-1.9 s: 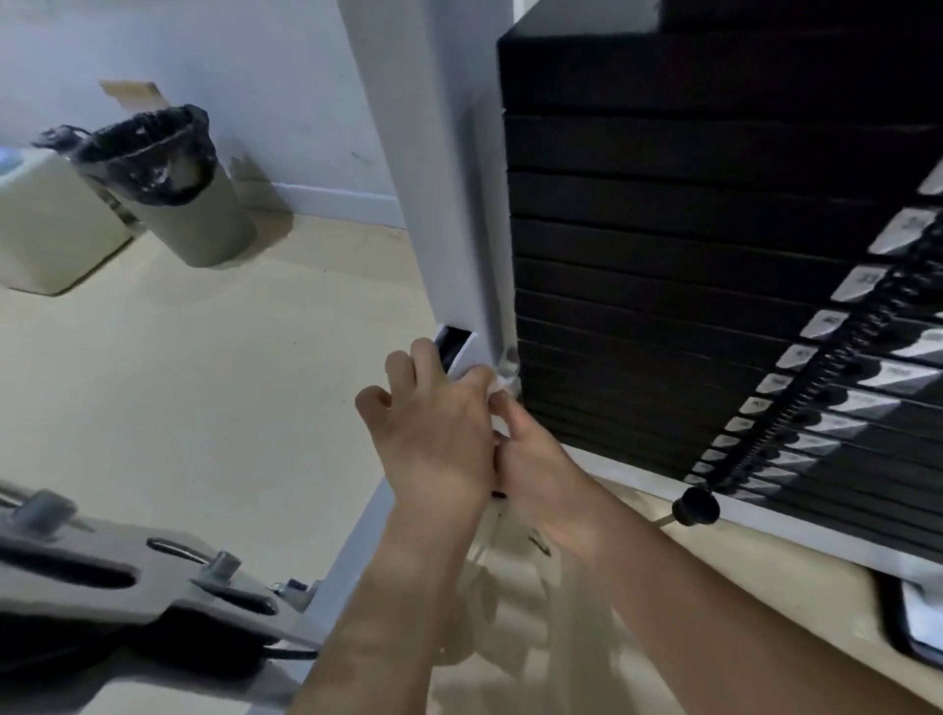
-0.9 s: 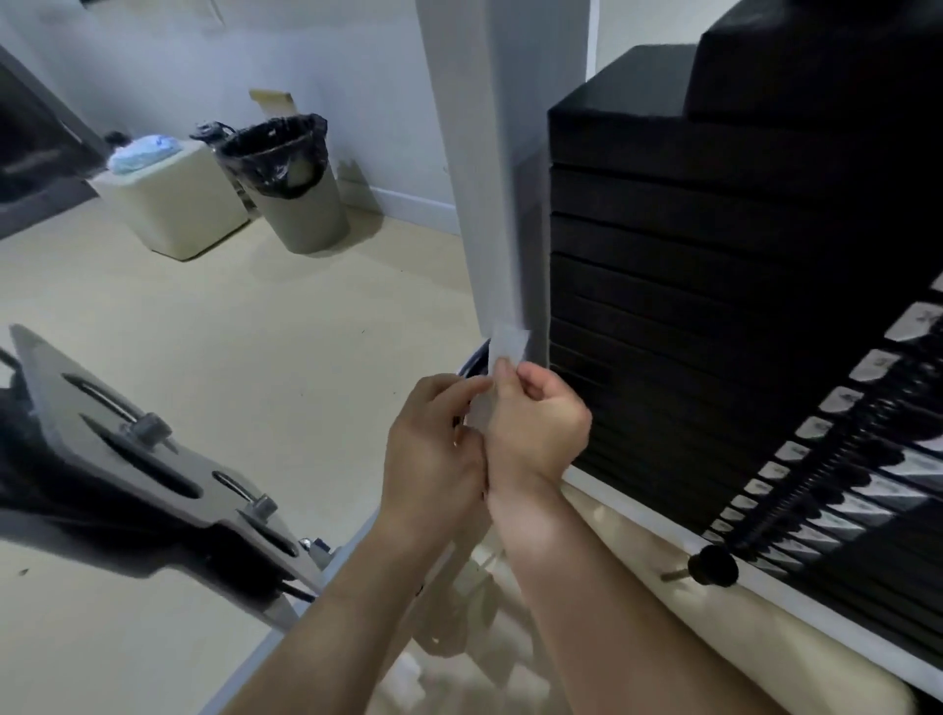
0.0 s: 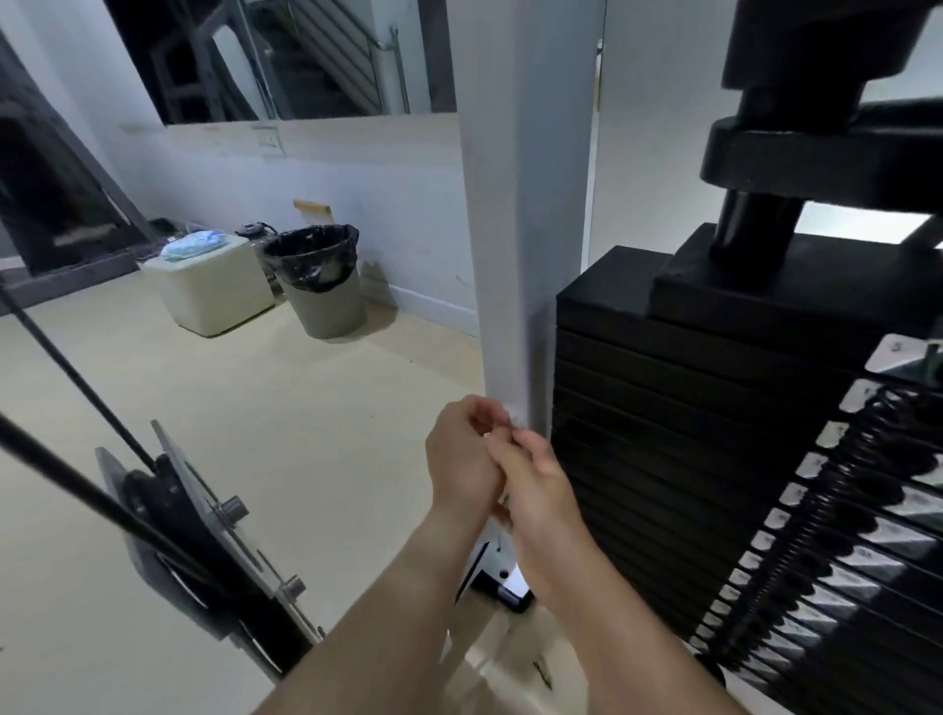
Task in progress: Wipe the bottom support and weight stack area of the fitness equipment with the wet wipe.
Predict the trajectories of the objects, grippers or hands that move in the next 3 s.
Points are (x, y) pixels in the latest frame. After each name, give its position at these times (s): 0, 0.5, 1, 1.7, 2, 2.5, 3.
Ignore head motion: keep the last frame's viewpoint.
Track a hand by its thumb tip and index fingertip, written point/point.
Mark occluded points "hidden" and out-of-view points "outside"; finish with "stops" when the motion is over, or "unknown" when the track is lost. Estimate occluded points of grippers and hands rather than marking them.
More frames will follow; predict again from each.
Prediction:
white wet wipe: (510, 419) (545, 280) (564, 197) hidden hidden hidden hidden
left hand: (505, 427)/(511, 416) (548, 283)/(512, 306) (525, 240)/(533, 233) unknown
right hand: (485, 426)/(482, 410) (502, 380)/(526, 294) (478, 173)/(507, 198) unknown

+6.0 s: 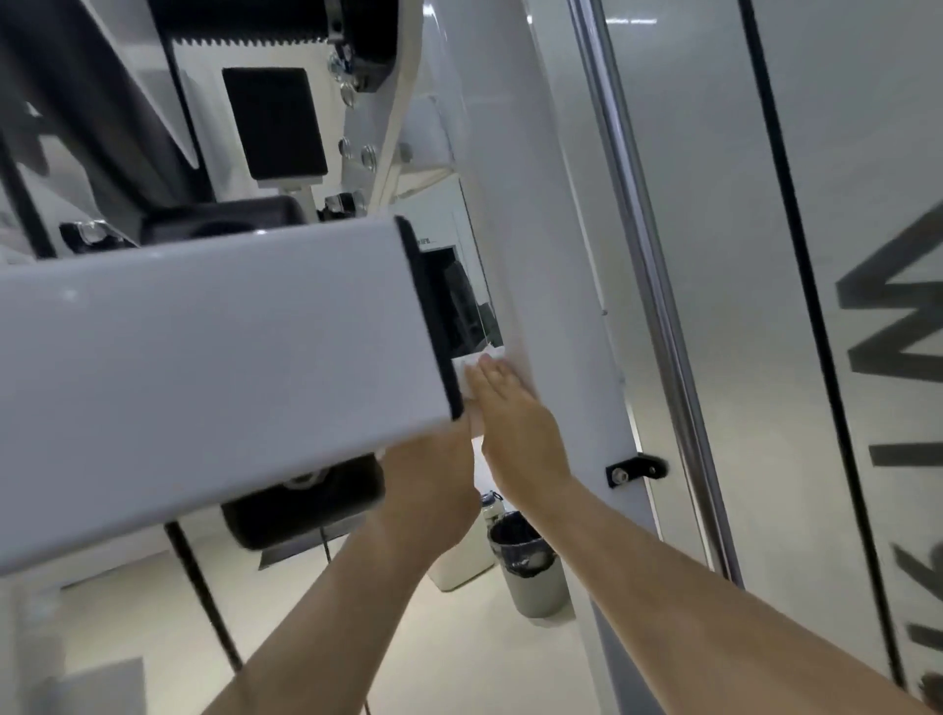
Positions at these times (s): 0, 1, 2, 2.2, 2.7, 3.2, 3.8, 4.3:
white wet wipe: (474, 369) (525, 629) hidden hidden hidden hidden hidden (311, 215)
left hand: (445, 477)/(452, 406) (518, 573)/(515, 525) unknown
right hand: (493, 417)/(478, 364) (528, 561)/(503, 547) unknown

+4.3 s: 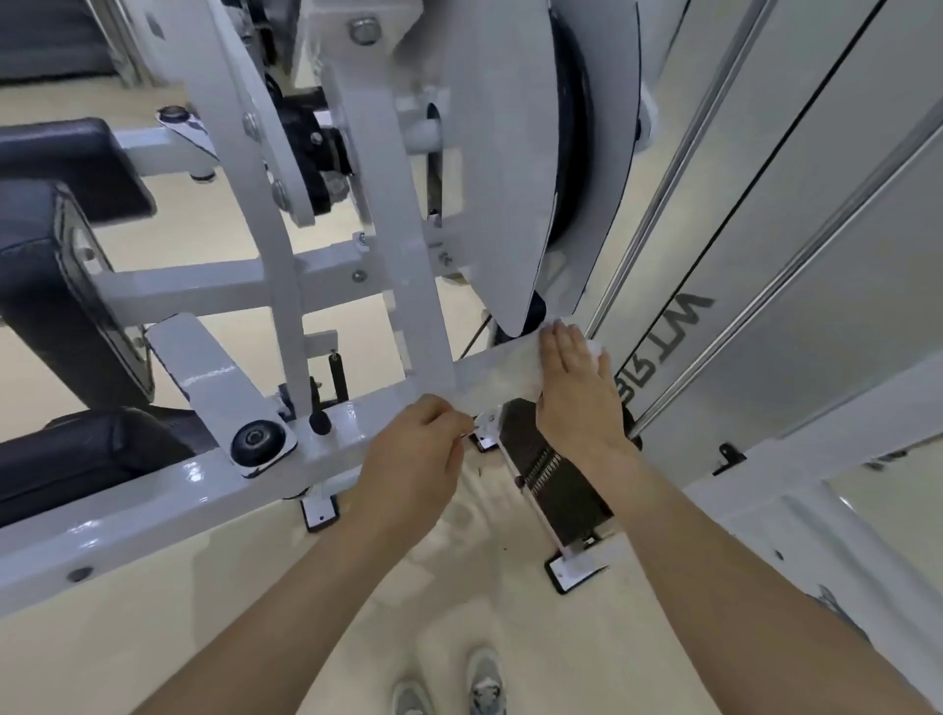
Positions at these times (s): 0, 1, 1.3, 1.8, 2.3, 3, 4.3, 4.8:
white wet wipe: (567, 342) (397, 448) (349, 405) (376, 458) (546, 355) (570, 356) (485, 281) (487, 279)
left hand: (441, 444)/(461, 434) (312, 441)/(325, 409) (302, 449)/(276, 422) (269, 469)/(285, 438) (480, 427)/(487, 400) (518, 418)/(547, 382) (548, 300)/(542, 296) (560, 395)/(571, 388)
right hand: (538, 389)/(549, 319) (442, 469)/(409, 432) (373, 402)/(347, 390) (414, 473)/(392, 413) (507, 406)/(490, 367) (583, 352)/(560, 336) (493, 273)/(490, 282) (491, 275)/(495, 281)

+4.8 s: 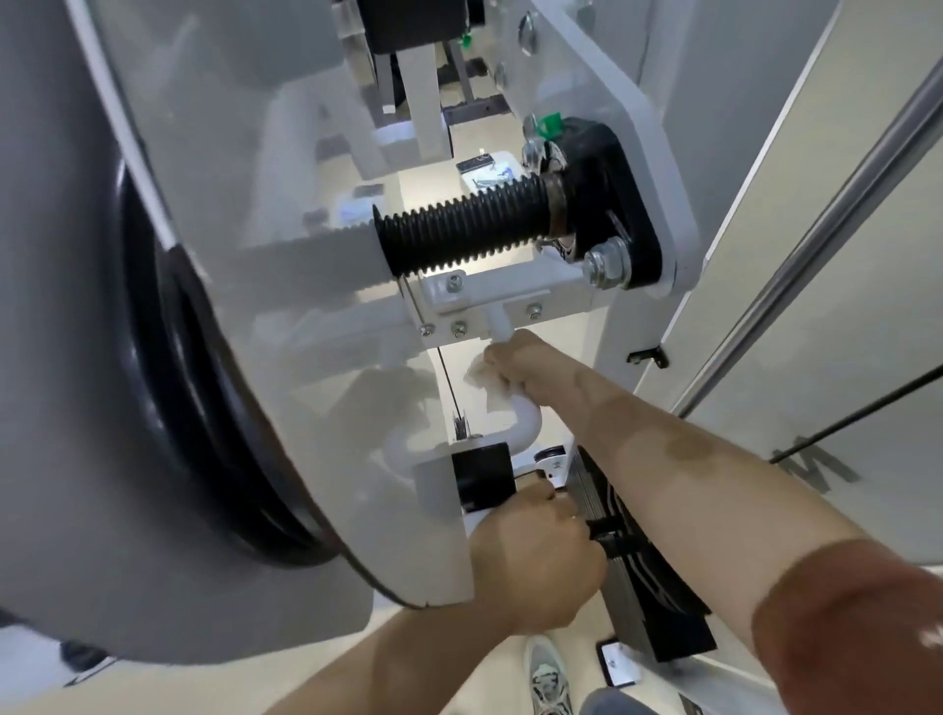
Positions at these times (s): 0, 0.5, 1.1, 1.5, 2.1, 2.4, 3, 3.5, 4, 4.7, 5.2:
white wet wipe: (486, 372) (495, 350) (490, 261) (495, 270) (424, 281) (433, 273) (478, 341) (529, 456) (522, 484) (611, 547) (589, 69)
left hand: (531, 586)/(535, 597) (531, 566)/(530, 588) (522, 553)/(528, 574) (539, 565)/(542, 580) (537, 554)/(549, 570) (539, 548)/(549, 559) (546, 515)/(556, 541) (521, 530)/(546, 532) (473, 618)/(524, 578) (534, 679)/(595, 579) (638, 392)/(596, 210)
right hand: (496, 363)/(494, 378) (500, 391)/(484, 353) (473, 285)/(470, 260) (486, 296)/(475, 269) (447, 272)/(445, 285) (446, 292)/(428, 264) (490, 336)/(469, 328) (530, 451)/(510, 468) (535, 513)/(523, 464) (619, 555)/(590, 531) (625, 140)/(580, 99)

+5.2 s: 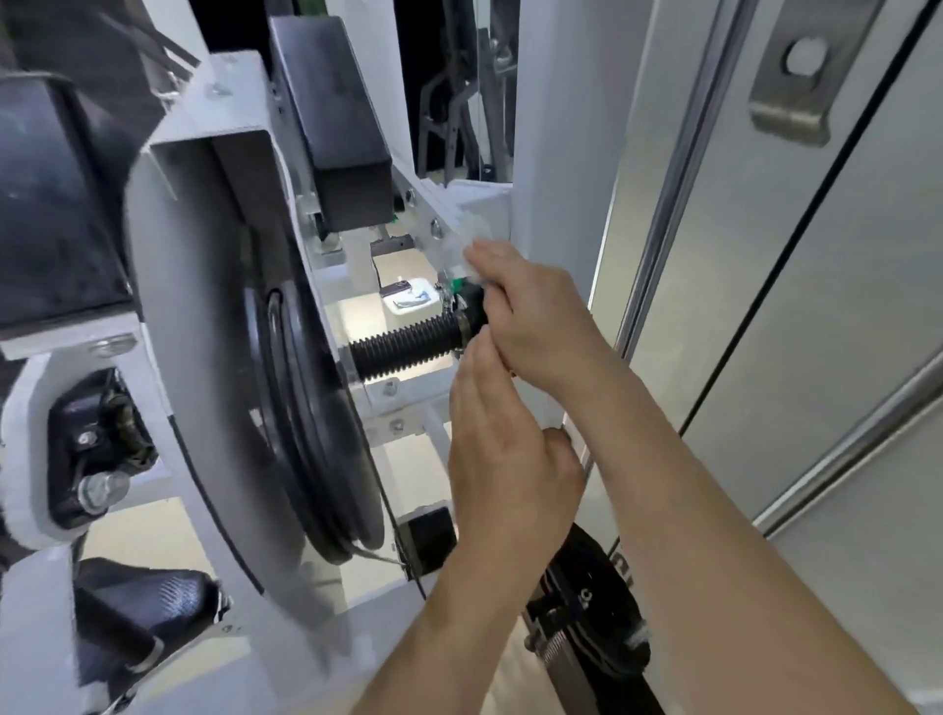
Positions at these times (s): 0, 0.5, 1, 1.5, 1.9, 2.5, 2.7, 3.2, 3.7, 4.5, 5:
white wet wipe: (474, 254) (429, 226) (483, 285) (479, 267) (463, 261) (509, 368) (523, 342) (510, 297) (522, 308) (593, 530) outside
left hand: (530, 434)/(488, 328) (530, 421)/(512, 337) (514, 434)/(497, 339) (530, 483)/(500, 351) (526, 462)/(498, 322) (512, 423)/(492, 336) (507, 444)/(516, 356) (491, 349)/(503, 334) (507, 370)/(527, 354) (589, 546)/(579, 541) outside
right hand: (499, 289)/(472, 267) (461, 249)/(431, 216) (496, 319)/(473, 265) (488, 302)/(489, 257) (466, 284)/(463, 213) (528, 296)/(502, 344) (533, 343)/(529, 318) (504, 331)/(511, 287) (527, 323)/(500, 306) (619, 482)/(590, 466) outside

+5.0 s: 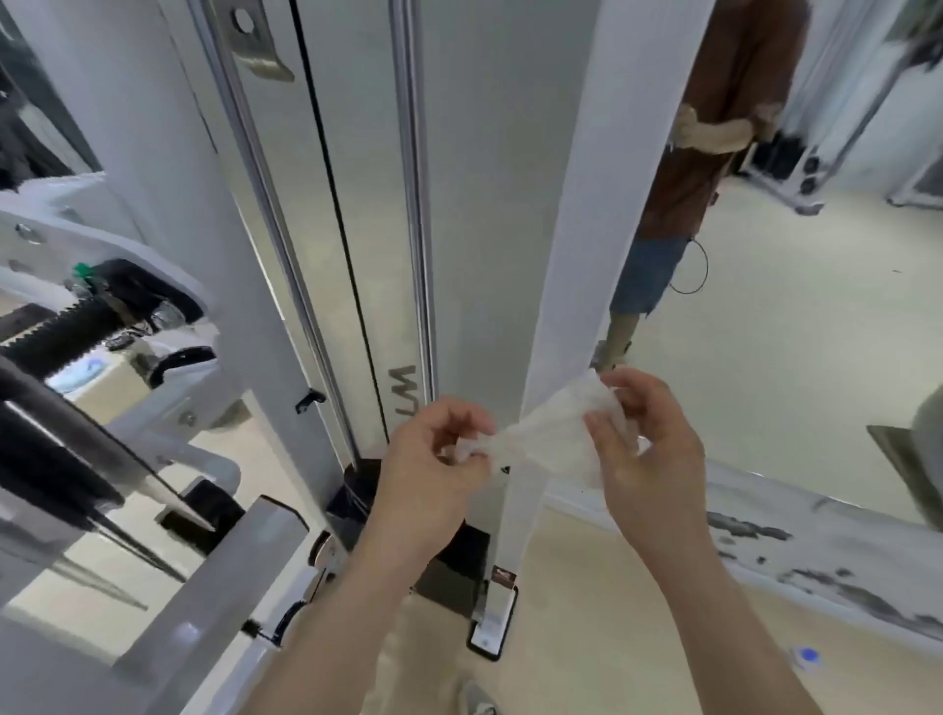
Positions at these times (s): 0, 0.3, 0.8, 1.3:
white wet wipe: (560, 431) (583, 382) (671, 206) outside
left hand: (475, 463)/(490, 436) (520, 405)/(554, 397) (535, 359)/(572, 323) (577, 297)/(649, 204)
right hand: (586, 412)/(594, 382) (618, 371)/(633, 367) (586, 262)/(656, 219) (682, 34)/outside

